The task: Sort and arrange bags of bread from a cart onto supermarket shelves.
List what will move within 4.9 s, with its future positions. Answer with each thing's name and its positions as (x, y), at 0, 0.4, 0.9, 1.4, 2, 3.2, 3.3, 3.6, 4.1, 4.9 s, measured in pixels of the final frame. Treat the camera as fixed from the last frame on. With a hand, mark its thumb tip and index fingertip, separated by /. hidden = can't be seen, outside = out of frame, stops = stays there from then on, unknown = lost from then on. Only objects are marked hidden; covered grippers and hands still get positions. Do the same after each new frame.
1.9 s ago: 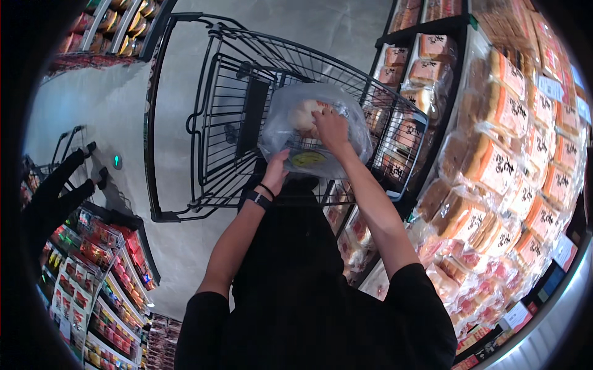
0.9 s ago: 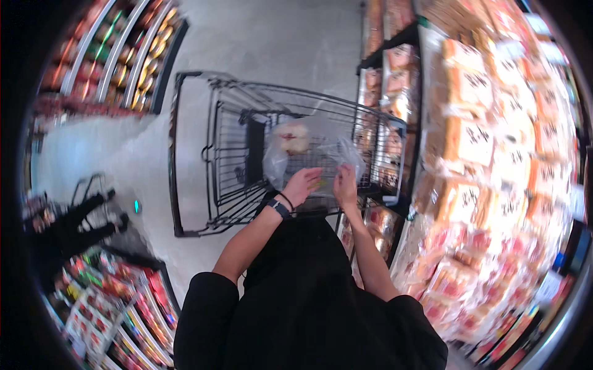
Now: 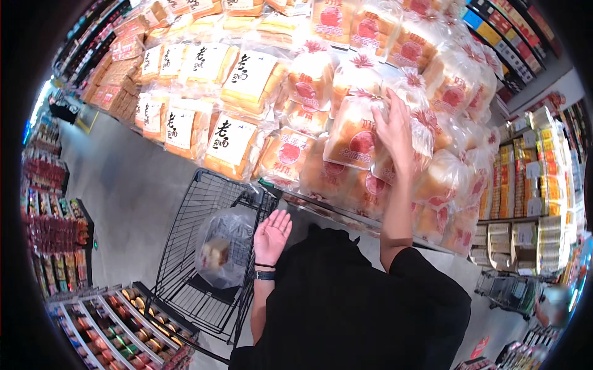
bread bag with red round label: (357, 131) (352, 136) (343, 149) (264, 219) (218, 252) (234, 263) stops
left hand: (266, 219)/(276, 211) (270, 229)/(278, 221) (287, 217)/(301, 210) (233, 237)/(249, 219) (227, 280)/(230, 273) (229, 277)/(234, 274) (228, 276)/(233, 274) (226, 263)/(229, 254) (277, 225)/(284, 216) (315, 219)/(323, 213)
right hand: (378, 108)/(388, 92) (366, 116)/(369, 97) (377, 126)/(372, 124) (277, 170)/(267, 167) (216, 248)/(215, 243) (234, 253)/(227, 252) (236, 250)/(228, 249) (246, 239)/(242, 238) (328, 205)/(322, 199) (407, 137)/(422, 116)

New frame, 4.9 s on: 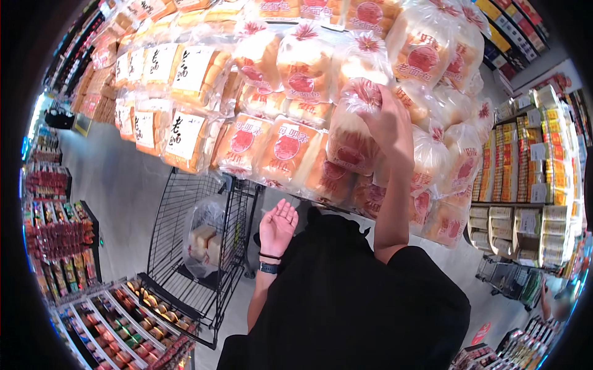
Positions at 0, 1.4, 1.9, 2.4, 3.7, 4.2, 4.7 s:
bread bag with red round label: (358, 129) (235, 223) (182, 253) (201, 231) (200, 222) stops
bread bag with red round label: (422, 162) (422, 162) (422, 162) (422, 162) (422, 162) (411, 161) (405, 161)
left hand: (275, 207)/(283, 201) (222, 240)/(228, 222) (205, 264)/(207, 251) (202, 267)/(202, 257) (216, 238)/(221, 232) (252, 210)/(263, 205) (282, 203)/(292, 198)
right hand: (361, 111)/(380, 85) (207, 220)/(201, 199) (178, 248)/(171, 244) (197, 228)/(195, 225) (239, 217)/(234, 212) (404, 164)/(417, 149) (425, 148)/(431, 134)

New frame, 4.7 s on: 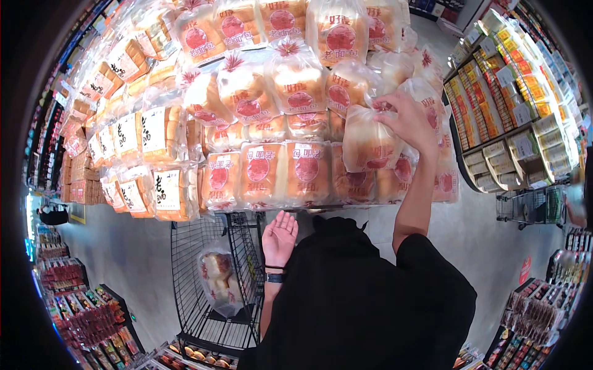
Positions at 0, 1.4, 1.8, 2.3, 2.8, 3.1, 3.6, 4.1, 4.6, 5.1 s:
bread bag with red round label: (372, 139) (220, 255) (210, 281) (232, 264) stops
bread bag with red round label: (423, 107) (423, 107) (423, 107) (423, 107) (423, 107) (423, 107) (423, 107) (419, 118) (424, 131) (415, 137)
left hand: (274, 220)/(282, 212) (223, 280)/(223, 266) (227, 316)/(225, 306) (231, 325)/(228, 318) (233, 317)/(231, 311) (221, 295)/(222, 287) (260, 239)/(266, 233) (286, 229)/(292, 222) (294, 229)/(300, 223) (300, 225)/(308, 219)
right hand: (378, 118)/(380, 103) (196, 254)/(196, 249) (202, 275)/(199, 273) (228, 264)/(227, 261) (230, 265)/(226, 265) (233, 271)/(225, 271) (327, 198)/(321, 194) (426, 91)/(418, 76) (433, 104)/(425, 90) (445, 125)/(442, 115)

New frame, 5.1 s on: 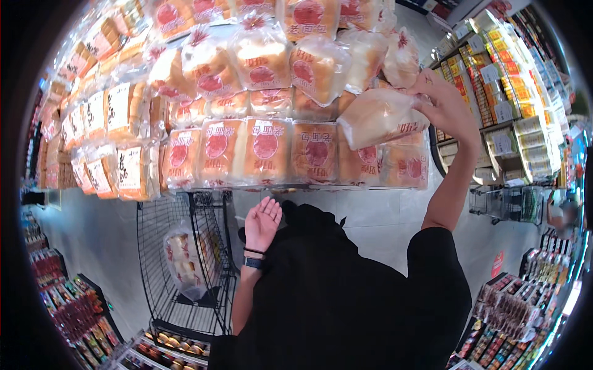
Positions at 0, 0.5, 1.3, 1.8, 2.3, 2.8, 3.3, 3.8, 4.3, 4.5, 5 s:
bread bag with red round label: (382, 118) (258, 203) (146, 252) (150, 253) (166, 247) (175, 235) (174, 233) (180, 223) stops
large translucent plastic bag: (189, 260) (189, 260) (199, 253) (201, 251) (205, 244) (196, 247) (193, 249) (199, 243) stops
left hand: (259, 204)/(267, 198) (216, 216)/(239, 203) (186, 229)/(193, 223) (191, 202)/(193, 198) (197, 188)/(197, 184) (181, 202)/(183, 198) (193, 223)/(198, 221) (191, 229)/(193, 227) (203, 260)/(207, 257) (207, 262)/(212, 259) (209, 265)/(210, 260)
right hand: (414, 106)/(411, 96) (256, 193)/(242, 182) (132, 243)/(129, 238) (138, 242)/(139, 240) (161, 245)/(160, 240) (168, 229)/(169, 221) (169, 228)/(169, 220) (176, 226)/(176, 220) (183, 225)/(178, 218) (191, 246)/(182, 244) (202, 243)/(199, 241)

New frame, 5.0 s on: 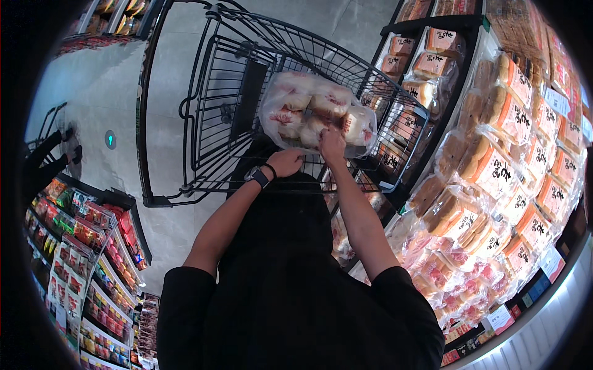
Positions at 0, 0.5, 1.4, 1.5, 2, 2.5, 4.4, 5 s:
bread bag with red round label: (318, 132) (326, 140) (389, 227) (392, 237) (422, 272) (445, 253) (445, 258) (445, 258)
left hand: (300, 162)/(301, 155) (296, 146)/(297, 146) (362, 190)/(372, 194) (369, 199)/(376, 201) (419, 248)/(419, 249) (438, 231)/(434, 231) (344, 173)/(351, 170) (244, 166)/(255, 161)
right hand: (321, 140)/(324, 135) (346, 147)/(350, 143) (418, 247)/(415, 249) (418, 258)/(415, 259) (439, 285)/(444, 277) (463, 264)/(469, 257) (408, 223)/(411, 219) (285, 130)/(284, 117)

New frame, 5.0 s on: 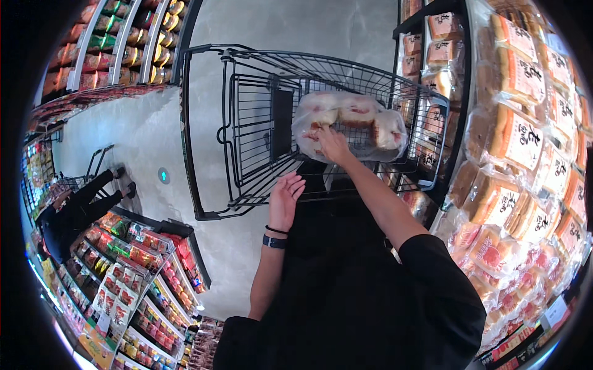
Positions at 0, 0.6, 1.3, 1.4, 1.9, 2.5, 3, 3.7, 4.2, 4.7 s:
bread bag with red round label: (316, 140) (330, 143) (417, 205) (424, 220) (436, 267) (473, 275) (476, 276) (475, 274) (476, 281) (476, 281)
left hand: (281, 180)/(292, 174) (298, 163)/(311, 159) (383, 180)/(398, 178) (399, 191)/(415, 193) (421, 247)/(431, 249) (464, 256)/(462, 262) (466, 259)/(463, 260) (466, 258)/(464, 257) (461, 260)/(462, 263) (403, 226)/(412, 230)
right hand: (320, 145)/(315, 134) (339, 149)/(342, 144) (452, 232)/(448, 218) (462, 246)/(457, 231) (469, 281)/(468, 273) (491, 289)/(492, 283) (490, 292)/(495, 291) (465, 290)/(470, 287) (466, 301)/(470, 305) (463, 271)/(468, 271)

